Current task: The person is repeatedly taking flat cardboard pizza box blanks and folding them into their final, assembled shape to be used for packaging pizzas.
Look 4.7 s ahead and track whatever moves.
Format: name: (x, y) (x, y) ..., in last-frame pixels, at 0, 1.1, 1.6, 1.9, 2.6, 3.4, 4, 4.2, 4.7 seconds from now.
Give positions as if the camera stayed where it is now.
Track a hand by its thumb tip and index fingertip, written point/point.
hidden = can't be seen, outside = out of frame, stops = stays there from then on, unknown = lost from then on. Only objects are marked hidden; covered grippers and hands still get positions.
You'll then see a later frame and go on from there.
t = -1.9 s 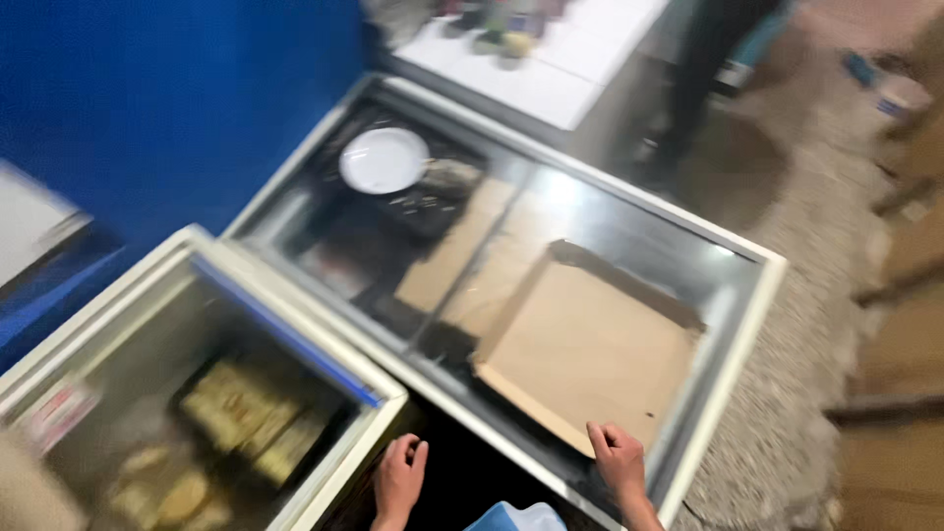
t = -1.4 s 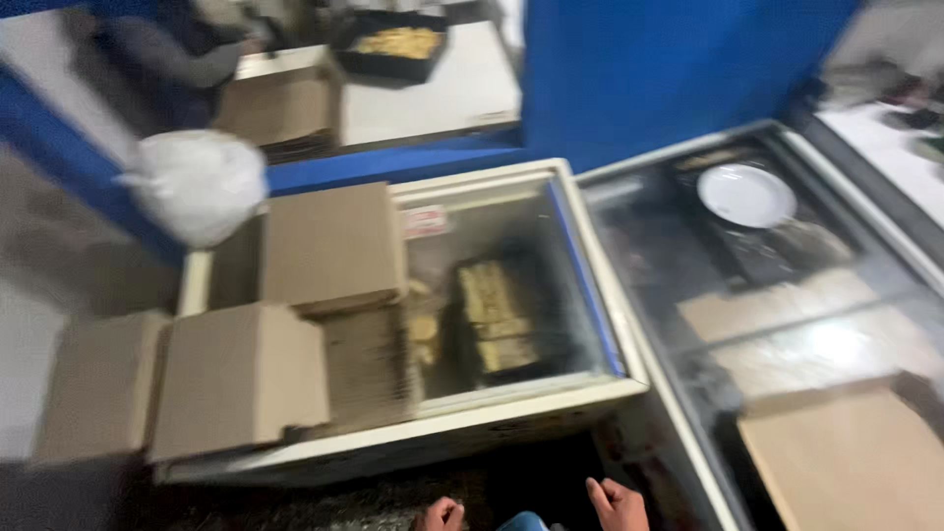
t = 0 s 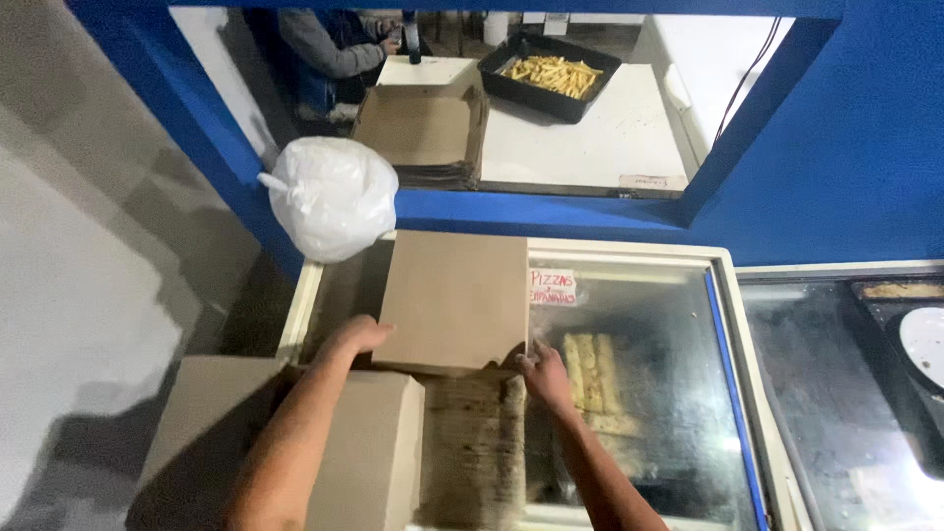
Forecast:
brown cardboard pizza box lid: (454, 301) (458, 289) (470, 264) (519, 273) (711, 362) (669, 424) (653, 429) stops
left hand: (394, 324)/(372, 329) (396, 299)/(375, 302) (393, 281)/(376, 278) (446, 291)/(424, 265) (718, 462)/(700, 377) outside/(646, 525) outside outside outside
right hand: (512, 355)/(528, 341) (525, 331)/(535, 324) (540, 316)/(551, 306) (593, 344)/(603, 331) (666, 434)/(663, 408) (743, 502)/(764, 481) outside outside/(625, 529) outside/(634, 529)

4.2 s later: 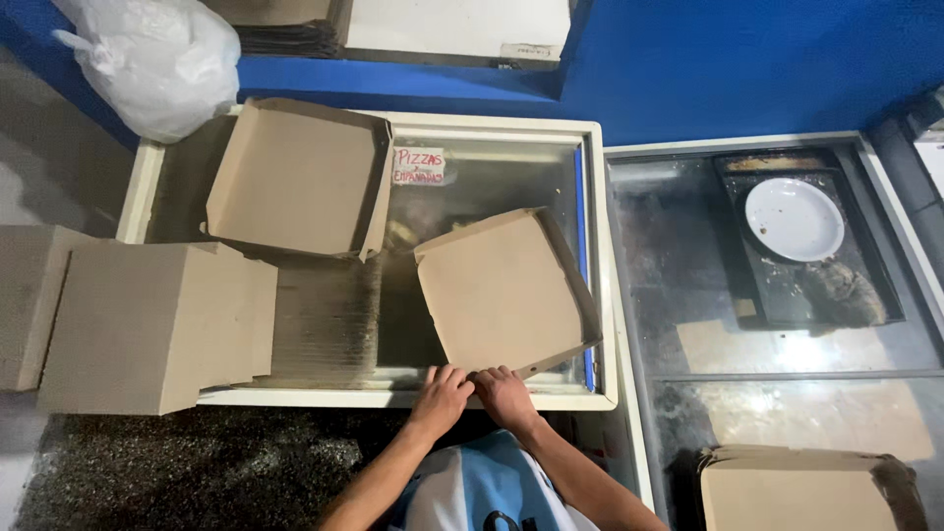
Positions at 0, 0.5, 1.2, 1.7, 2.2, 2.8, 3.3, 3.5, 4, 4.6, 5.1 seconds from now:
brown cardboard pizza box lid: (506, 295) (504, 292) (492, 291) (475, 298) (492, 294) (493, 298) (491, 297) (488, 298) (475, 300) (498, 298) (497, 292)
left hand: (464, 393)/(462, 395) (452, 398)/(463, 393) (444, 381)/(454, 377) (430, 372)/(436, 363) (452, 373)/(449, 365) (429, 375)/(431, 376) (414, 381)/(412, 382) (400, 365)/(411, 362) (414, 353)/(409, 355) (440, 364)/(441, 349) (410, 346)/(407, 341)
right hand: (473, 388)/(476, 384) (482, 385)/(481, 383) (487, 382)/(479, 383) (548, 360)/(542, 356) (496, 384)/(491, 370) (485, 382)/(482, 371) (467, 377)/(462, 374) (469, 377)/(467, 377) (509, 382)/(500, 378) (486, 387)/(479, 381) (516, 375)/(507, 373)

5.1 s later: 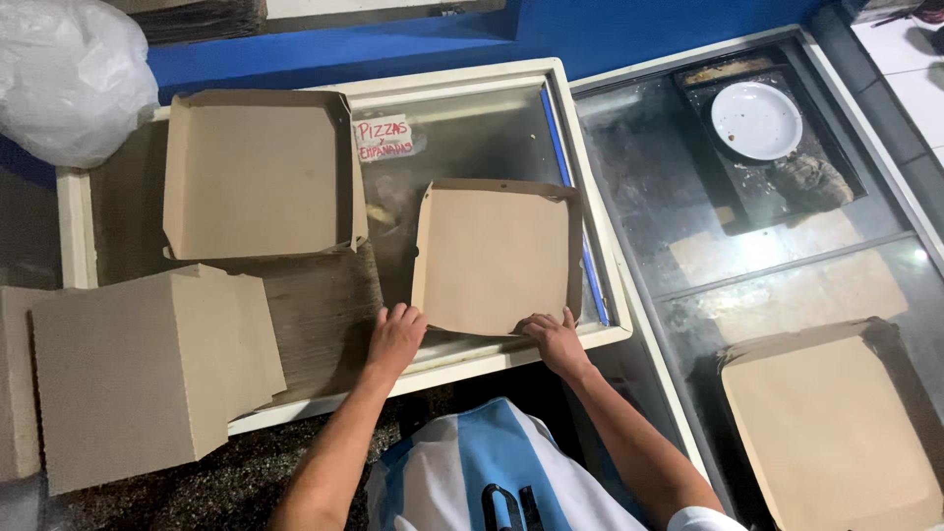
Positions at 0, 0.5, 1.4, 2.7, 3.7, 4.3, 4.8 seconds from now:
brown cardboard pizza box lid: (497, 258) (493, 260) (495, 273) (487, 257) (481, 264) (479, 266) (485, 277)
left hand: (423, 331)/(418, 327) (414, 345)/(412, 348) (427, 341)/(425, 331) (411, 309)/(403, 313) (415, 342)/(409, 341) (413, 335)/(404, 318) (401, 323)/(402, 315)
right hand: (533, 334)/(524, 333) (536, 331)/(526, 332) (486, 368)/(487, 338) (542, 352)/(540, 324) (473, 350)/(470, 342) (520, 325)/(535, 305) (563, 339)/(570, 331)

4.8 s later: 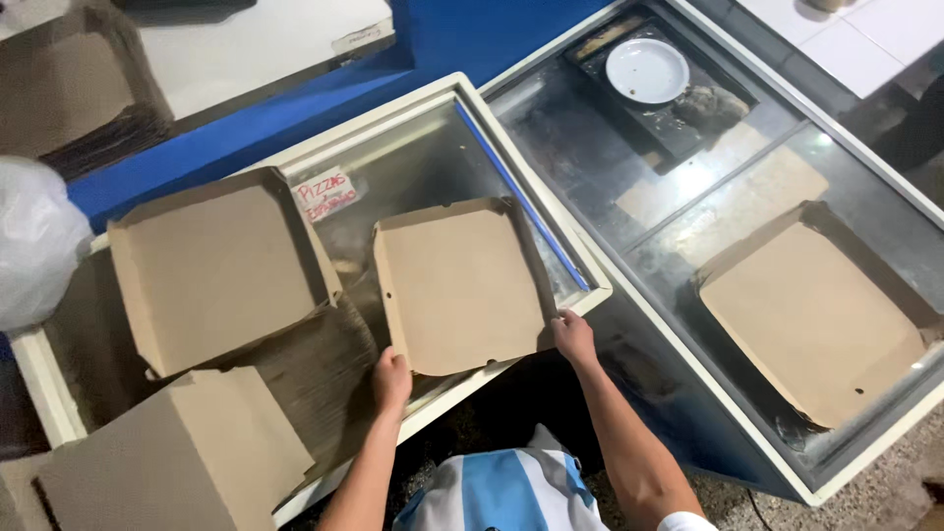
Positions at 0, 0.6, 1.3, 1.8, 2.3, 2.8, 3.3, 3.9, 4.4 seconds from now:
brown cardboard pizza box lid: (463, 286) (686, 284) (805, 323) (798, 321) (811, 315) stops
brown cardboard pizza box tray: (221, 271) (221, 271) (221, 271) (221, 271) (221, 271) (221, 271) (221, 271) (221, 271) (249, 288)
left hand: (400, 357)/(399, 350) (585, 309)/(584, 301) (722, 289)/(708, 268) (711, 273)/(702, 274) (695, 288)/(684, 281) (548, 406)/(545, 412) (460, 511)/(463, 516) (354, 392)/(342, 393) (292, 335)/(276, 362)
right hand: (553, 317)/(558, 308) (761, 395)/(766, 378) (856, 423)/(858, 429) (822, 416)/(843, 425) (850, 413)/(865, 433) (679, 380)/(708, 396) (526, 434)/(548, 442) (372, 312)/(375, 304) (328, 281)/(337, 278)

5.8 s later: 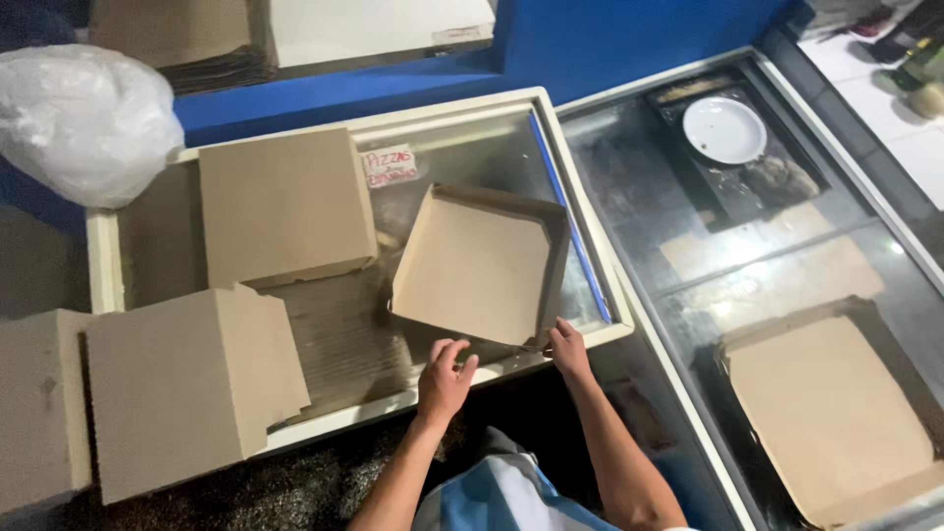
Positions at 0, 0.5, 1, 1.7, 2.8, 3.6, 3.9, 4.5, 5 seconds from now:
brown cardboard pizza box tray: (478, 267) (484, 277) (487, 292) (490, 293) (488, 284) (497, 266) stops
left hand: (473, 358)/(468, 348) (549, 355)/(543, 341) (559, 329)/(550, 338) (557, 327)/(551, 331) (447, 387)/(449, 367) (487, 364)/(485, 363) (489, 357)/(481, 358) (486, 352)/(478, 337) (467, 330)/(464, 332)
right hand: (549, 328)/(547, 316) (559, 316)/(559, 308) (575, 330)/(580, 325) (587, 330)/(585, 327) (580, 317)/(579, 316) (506, 372)/(505, 366) (502, 373)/(503, 367) (516, 375)/(515, 368) (564, 347)/(554, 345)

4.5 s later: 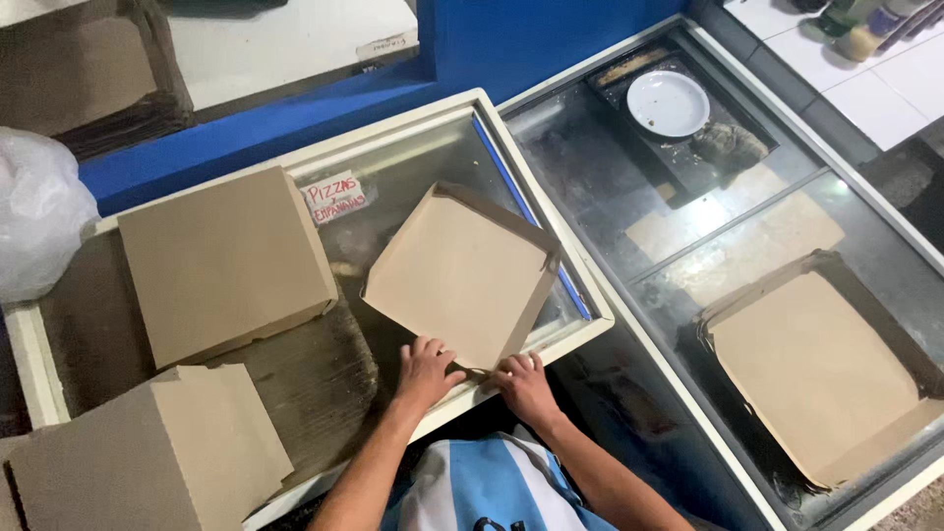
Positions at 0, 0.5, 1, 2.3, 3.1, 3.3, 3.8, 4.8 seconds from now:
brown cardboard pizza box tray: (462, 277) (457, 279) (466, 291) (471, 293) (465, 295) (468, 293) (462, 295) (457, 298)
left hand: (464, 375)/(454, 359) (442, 354)/(439, 356) (476, 380)/(467, 378) (450, 386)/(446, 387) (436, 381)/(433, 383) (419, 385)/(429, 374) (422, 366)/(422, 365) (430, 388)/(429, 388)
right hand: (500, 391)/(497, 384) (542, 354)/(532, 352) (490, 371)/(479, 366) (460, 400)/(463, 398) (475, 404)/(475, 400) (488, 386)/(490, 390) (522, 369)/(517, 368) (511, 356)/(505, 357)

